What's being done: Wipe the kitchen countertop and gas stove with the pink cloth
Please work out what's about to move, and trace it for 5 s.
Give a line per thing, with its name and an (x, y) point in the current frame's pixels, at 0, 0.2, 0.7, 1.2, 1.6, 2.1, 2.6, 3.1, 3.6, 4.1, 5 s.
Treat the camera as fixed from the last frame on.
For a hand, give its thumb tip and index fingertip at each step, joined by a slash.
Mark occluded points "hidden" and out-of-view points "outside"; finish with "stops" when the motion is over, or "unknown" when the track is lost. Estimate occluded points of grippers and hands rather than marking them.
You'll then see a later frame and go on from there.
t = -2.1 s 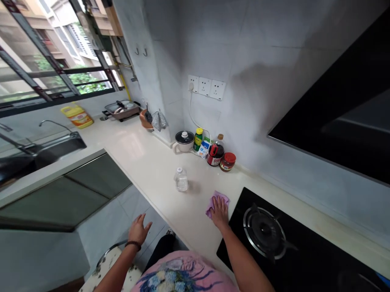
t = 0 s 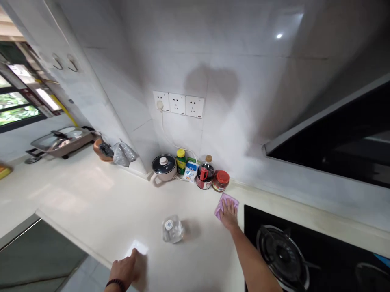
pink cloth: (227, 206) (222, 224) (207, 271) (208, 210) (208, 200) (196, 254) (226, 287) (233, 235) (213, 222) (210, 262) (190, 273)
left hand: (130, 274)/(135, 257) (131, 274)/(137, 258) (119, 272)/(131, 247) (113, 279)/(125, 249) (113, 282)/(125, 250) (114, 279)/(124, 251) (118, 272)/(125, 251) (117, 276)/(125, 251) (118, 278)/(124, 252) (118, 277)/(124, 252) (121, 279)/(125, 252)
right hand: (222, 211)/(224, 201) (216, 229)/(219, 216) (200, 284)/(202, 260) (204, 216)/(206, 205) (202, 203)/(206, 194) (191, 264)/(193, 244) outside/(224, 274) (229, 241)/(232, 229) (208, 228)/(212, 215) (203, 271)/(208, 251) (171, 250)/(194, 233)

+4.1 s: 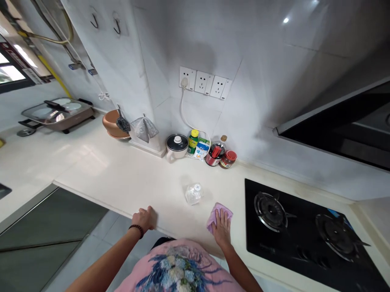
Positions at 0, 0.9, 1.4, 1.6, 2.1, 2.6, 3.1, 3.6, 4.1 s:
pink cloth: (219, 217) (204, 225) (204, 225) (204, 225) (204, 225) (204, 225) (204, 225) (204, 225) hidden
clear plastic bottle: (193, 194) (193, 194) (202, 186) (195, 192) (176, 207) (207, 202) (216, 204) (225, 197) (233, 191)
right hand: (214, 223)/(217, 211) (192, 208)/(209, 197) (201, 188)/(210, 185) unknown

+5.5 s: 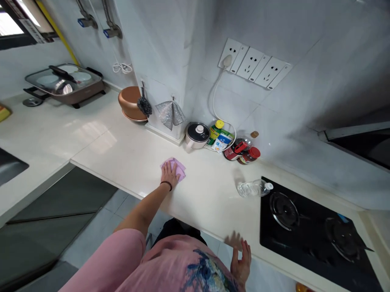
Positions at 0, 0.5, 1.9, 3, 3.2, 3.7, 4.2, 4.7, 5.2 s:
pink cloth: (174, 170) (168, 184) (189, 164) (213, 165) (217, 163) (221, 208) (226, 187) (230, 173) (238, 211)
left hand: (179, 175)/(175, 165) (173, 188)/(167, 178) (191, 169)/(191, 159) (215, 171)/(215, 162) (220, 169)/(219, 160) (221, 219)/(226, 206) (227, 196)/(230, 185) (231, 180)/(233, 171) (235, 223)/(244, 215)
right hand: (235, 248)/(239, 242) (240, 234)/(243, 226) (232, 228)/(239, 220) (231, 227)/(239, 220) (231, 227)/(239, 220) (232, 227)/(241, 220) (233, 227)/(241, 220) (233, 227)/(242, 220) (234, 228)/(246, 223)

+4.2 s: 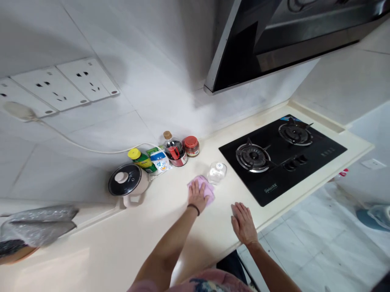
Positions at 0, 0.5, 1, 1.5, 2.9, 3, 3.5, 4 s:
pink cloth: (201, 190) (195, 173) (227, 198) (232, 212) (234, 206) (245, 208) (226, 227) (133, 267)
left hand: (209, 197)/(203, 184) (200, 178)/(195, 168) (234, 211)/(233, 195) (238, 229)/(239, 211) (235, 221)/(237, 206) (243, 224)/(248, 208) (230, 241)/(230, 220) (139, 272)/(131, 257)
right hand: (234, 219)/(233, 206) (234, 219)/(233, 206) (234, 220)/(237, 206) (234, 220)/(238, 206) (237, 221)/(241, 206) (241, 221)/(246, 207) (233, 230)/(230, 216) (213, 242)/(209, 229)

